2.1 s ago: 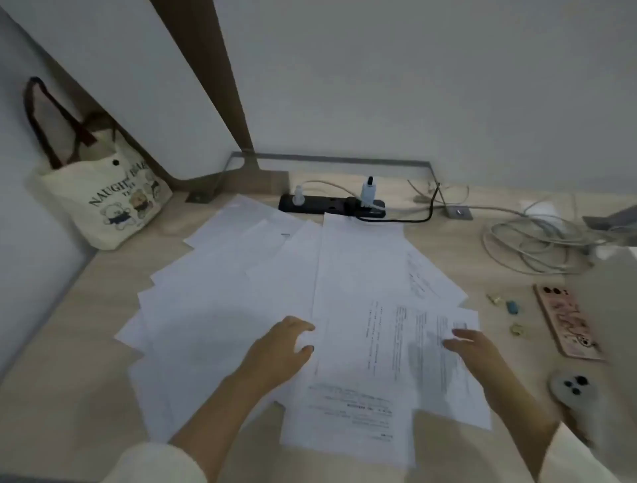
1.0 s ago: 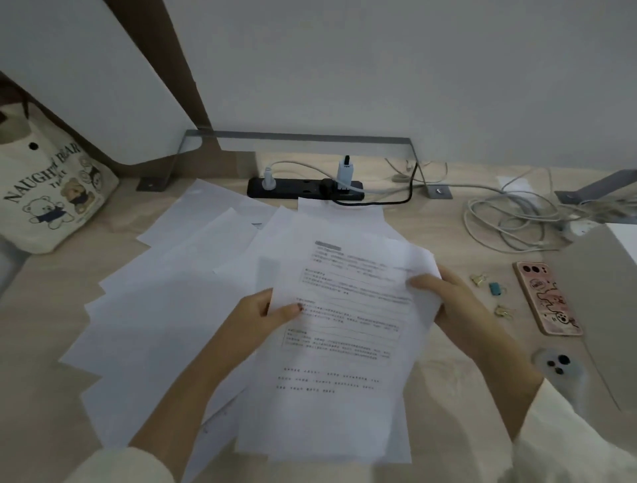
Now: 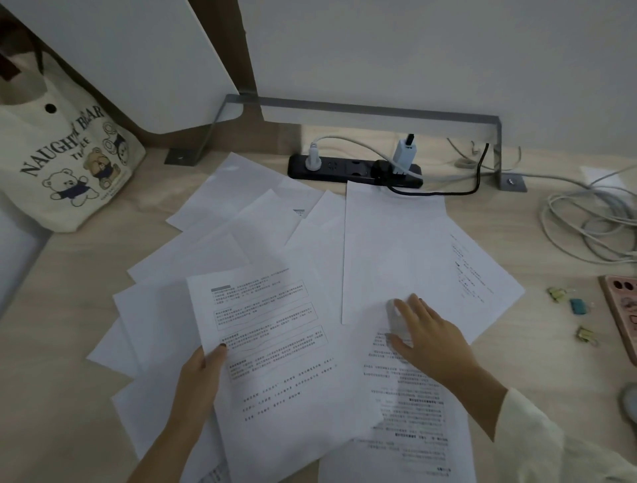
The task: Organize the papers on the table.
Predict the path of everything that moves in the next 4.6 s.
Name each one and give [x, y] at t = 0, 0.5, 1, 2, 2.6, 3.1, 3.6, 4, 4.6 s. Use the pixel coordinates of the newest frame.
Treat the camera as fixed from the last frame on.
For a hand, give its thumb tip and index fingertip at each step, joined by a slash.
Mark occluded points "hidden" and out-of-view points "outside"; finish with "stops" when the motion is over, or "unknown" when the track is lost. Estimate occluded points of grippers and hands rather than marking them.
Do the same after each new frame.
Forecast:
stack of printed papers: [283, 364] [282, 372] [280, 381] [245, 373] [291, 363] [332, 398] [337, 400] [349, 407] [351, 409]
sheet with boxed text: [396, 251] [398, 250] [348, 291] [328, 359] hidden hidden hidden hidden hidden
sheet with dense text: [403, 418] [403, 418] [403, 418] [403, 418] [403, 418] [427, 395] [425, 392] [427, 392] [489, 412]
left hand: [226, 345]/[226, 332] [226, 345]/[225, 329] [228, 347]/[228, 332] [233, 337]/[242, 334] [237, 341]/[240, 321] [278, 374]/[280, 355] [284, 377]/[280, 355] [302, 381]/[298, 357] [301, 378]/[297, 358]
right hand: [390, 339]/[397, 310] [408, 318]/[402, 305] [429, 335]/[419, 312] [343, 279]/[321, 257] [368, 291]/[374, 269] [449, 392]/[457, 384] [431, 388]/[442, 373] [427, 393]/[433, 380] [533, 373]/[519, 366]

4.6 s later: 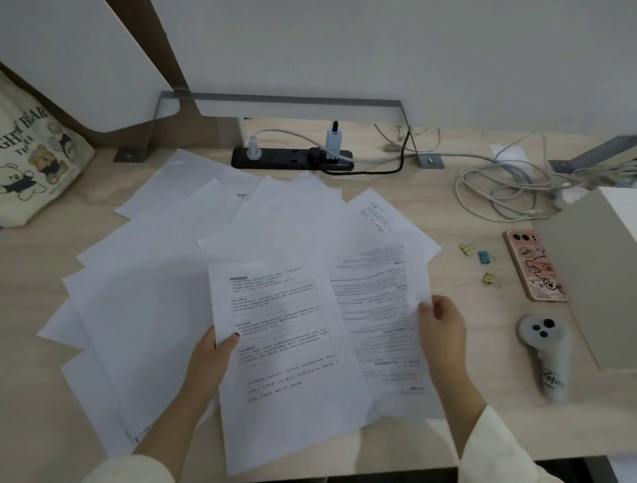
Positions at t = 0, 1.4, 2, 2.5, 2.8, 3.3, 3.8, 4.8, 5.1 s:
stack of printed papers: [287, 357] [235, 300] [275, 354] [258, 354] [256, 350] [265, 359] [268, 358] [234, 335] [190, 335]
sheet with dense text: [383, 329] [282, 347] [274, 347] hidden hidden hidden hidden hidden hidden
sheet with dense text: [388, 224] [388, 224] [388, 224] [375, 262] [373, 301] [381, 302] [390, 265] [234, 323] hidden
sheet with boxed text: hidden hidden hidden hidden hidden hidden hidden [310, 242] [294, 251]
left hand: [238, 332]/[237, 318] [210, 302]/[235, 311] [230, 335]/[233, 326] [207, 338]/[204, 327] [197, 343]/[197, 329] [216, 340]/[210, 333] [209, 339]/[212, 332] [191, 342]/[184, 320] [136, 338]/[136, 327]
right hand: [427, 300]/[418, 298] [294, 310]/[271, 305] [353, 311]/[357, 298] [377, 312]/[370, 277] [409, 350]/[393, 331] [378, 328]/[424, 332] [434, 255]/[428, 260] [313, 295]/[317, 276] [311, 282]/[282, 253]

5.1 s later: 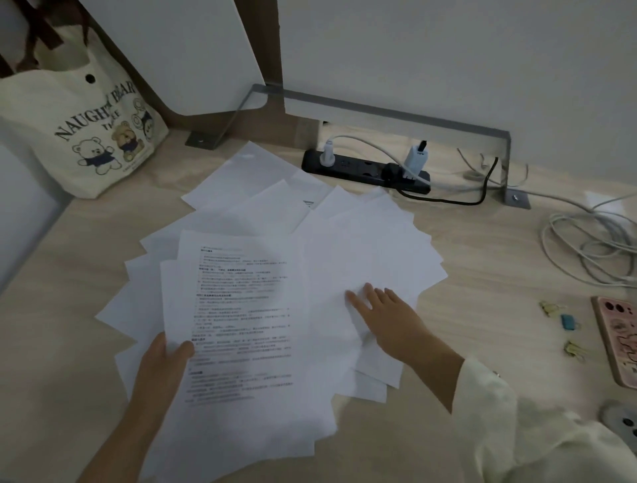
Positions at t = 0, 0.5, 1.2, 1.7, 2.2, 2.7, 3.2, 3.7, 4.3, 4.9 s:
stack of printed papers: [244, 349] [240, 348] [248, 348] [260, 350] [247, 373] [253, 370] [250, 371] [247, 371] [265, 384] [272, 365]
sheet with boxed text: [363, 279] [367, 275] [407, 252] [394, 316] [375, 379] [380, 362] [373, 360] [370, 357] [287, 362] [274, 358]
sheet with boxed text: hidden hidden hidden [390, 129] [364, 269] [378, 245] [365, 251] [365, 251] [365, 251] [376, 316]
left hand: [193, 344]/[193, 329] [192, 350]/[196, 340] [207, 351]/[204, 335] [236, 353]/[223, 335] [219, 373]/[218, 351] [218, 374]/[213, 352] [218, 375]/[214, 353] [221, 374]/[217, 354] [212, 377]/[216, 360] [229, 371]/[219, 352]
right hand: [375, 315]/[349, 278] [382, 336]/[364, 305] [454, 230]/[445, 228] [486, 251]/[472, 245] [414, 359]/[449, 333] [455, 343]/[445, 342] [447, 391]/[449, 383] [411, 411]/[443, 404] [361, 367]/[358, 380] [392, 359]/[432, 350]

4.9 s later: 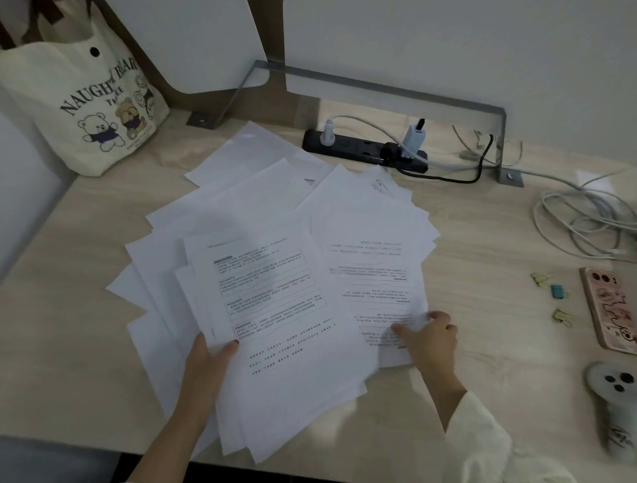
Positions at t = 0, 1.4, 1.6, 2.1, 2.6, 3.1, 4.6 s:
stack of printed papers: [279, 331] [250, 333] [251, 320] [255, 319] [270, 312] [279, 249] [332, 213]
sheet with boxed text: [376, 289] [348, 292] [317, 340] [270, 323] hidden hidden hidden
left hand: [239, 336]/[228, 319] [192, 314]/[211, 315] [200, 317]/[212, 319] [219, 302]/[214, 287] [235, 297]/[226, 271] [248, 242]/[258, 200] [246, 108]/[252, 113]
right hand: [392, 326]/[429, 318] [395, 226]/[383, 219] [336, 248]/[320, 239] [228, 277]/[193, 237] [324, 286]/[333, 273] [331, 250]/[320, 248] [359, 237]/[358, 220]

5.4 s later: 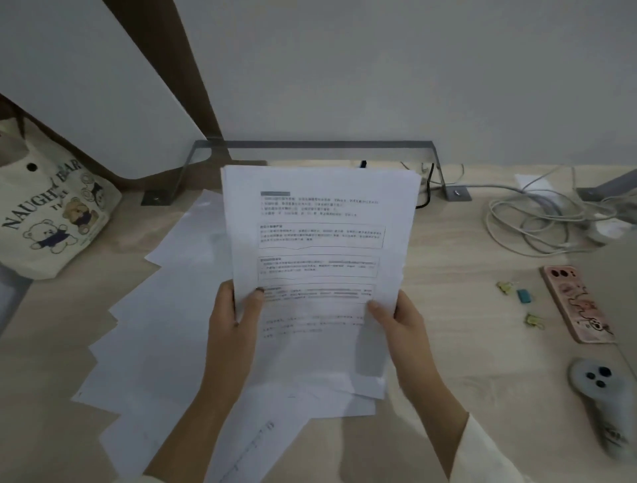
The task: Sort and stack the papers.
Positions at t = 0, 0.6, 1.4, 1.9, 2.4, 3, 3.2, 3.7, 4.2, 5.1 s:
stack of printed papers: [317, 279] [483, 373] [471, 355] stops
bunch of printed sheets: hidden [207, 352] [207, 352] [205, 357] [115, 343] [185, 373] [174, 361] [211, 374] [215, 370] [250, 350]
sheet with boxed text: hidden [317, 296] [317, 296] [317, 296] [317, 296] [319, 298] [296, 285] [276, 331] [279, 328] hidden
left hand: [261, 289]/[262, 274] [417, 354]/[422, 354] [287, 384]/[271, 369] [239, 443]/[225, 414] [128, 424]/[128, 404] [124, 465]/[129, 439] [108, 455]/[110, 429] [154, 416]/[155, 391] [152, 390]/[167, 375] [166, 385]/[168, 367]
right hand: [372, 301]/[366, 289] [531, 369]/[529, 364] [380, 333]/[370, 322] [301, 369]/[289, 353] [290, 363]/[295, 328] [304, 371]/[297, 354] [322, 304]/[320, 318] [353, 320]/[342, 310] [357, 341]/[347, 331] [304, 323]/[323, 280]

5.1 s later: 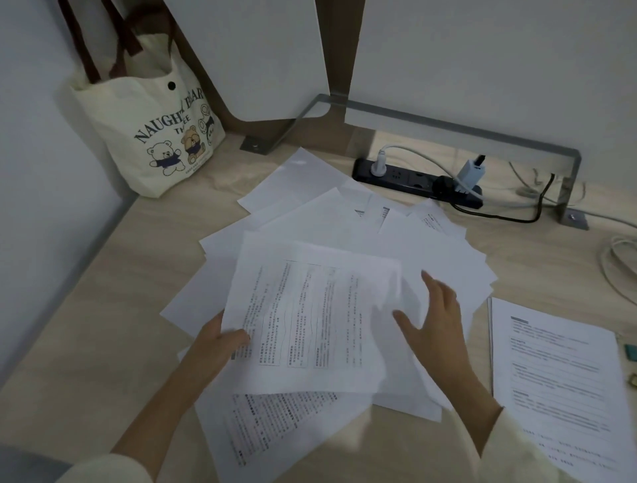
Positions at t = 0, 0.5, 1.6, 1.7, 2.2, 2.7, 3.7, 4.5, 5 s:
bunch of printed sheets: [318, 319] [309, 308] [269, 355] [269, 355] [277, 356] [274, 371] [274, 353] [212, 374] [220, 368]
sheet with dense text: [433, 269] [433, 269] [409, 296] [410, 291] [419, 272] [348, 323] [274, 350] hidden hidden
white paper sheet: [299, 224] [299, 224] [299, 224] [299, 224] [299, 224] [299, 224] [299, 224] [286, 268] [280, 247]
left hand: [256, 329]/[259, 313] [233, 287]/[204, 268] [224, 350]/[229, 335] [224, 352]/[228, 336] [231, 355]/[236, 339] [233, 356]/[236, 341] [240, 352]/[235, 332] [169, 385]/[167, 365] [173, 381]/[171, 361]
right hand: [394, 311]/[423, 273] [367, 298]/[362, 308] [394, 406]/[389, 349] [394, 392]/[386, 334] [455, 300]/[445, 300] [425, 358]/[418, 342] [353, 371]/[348, 378] [337, 321]/[343, 328] [310, 281]/[325, 285]

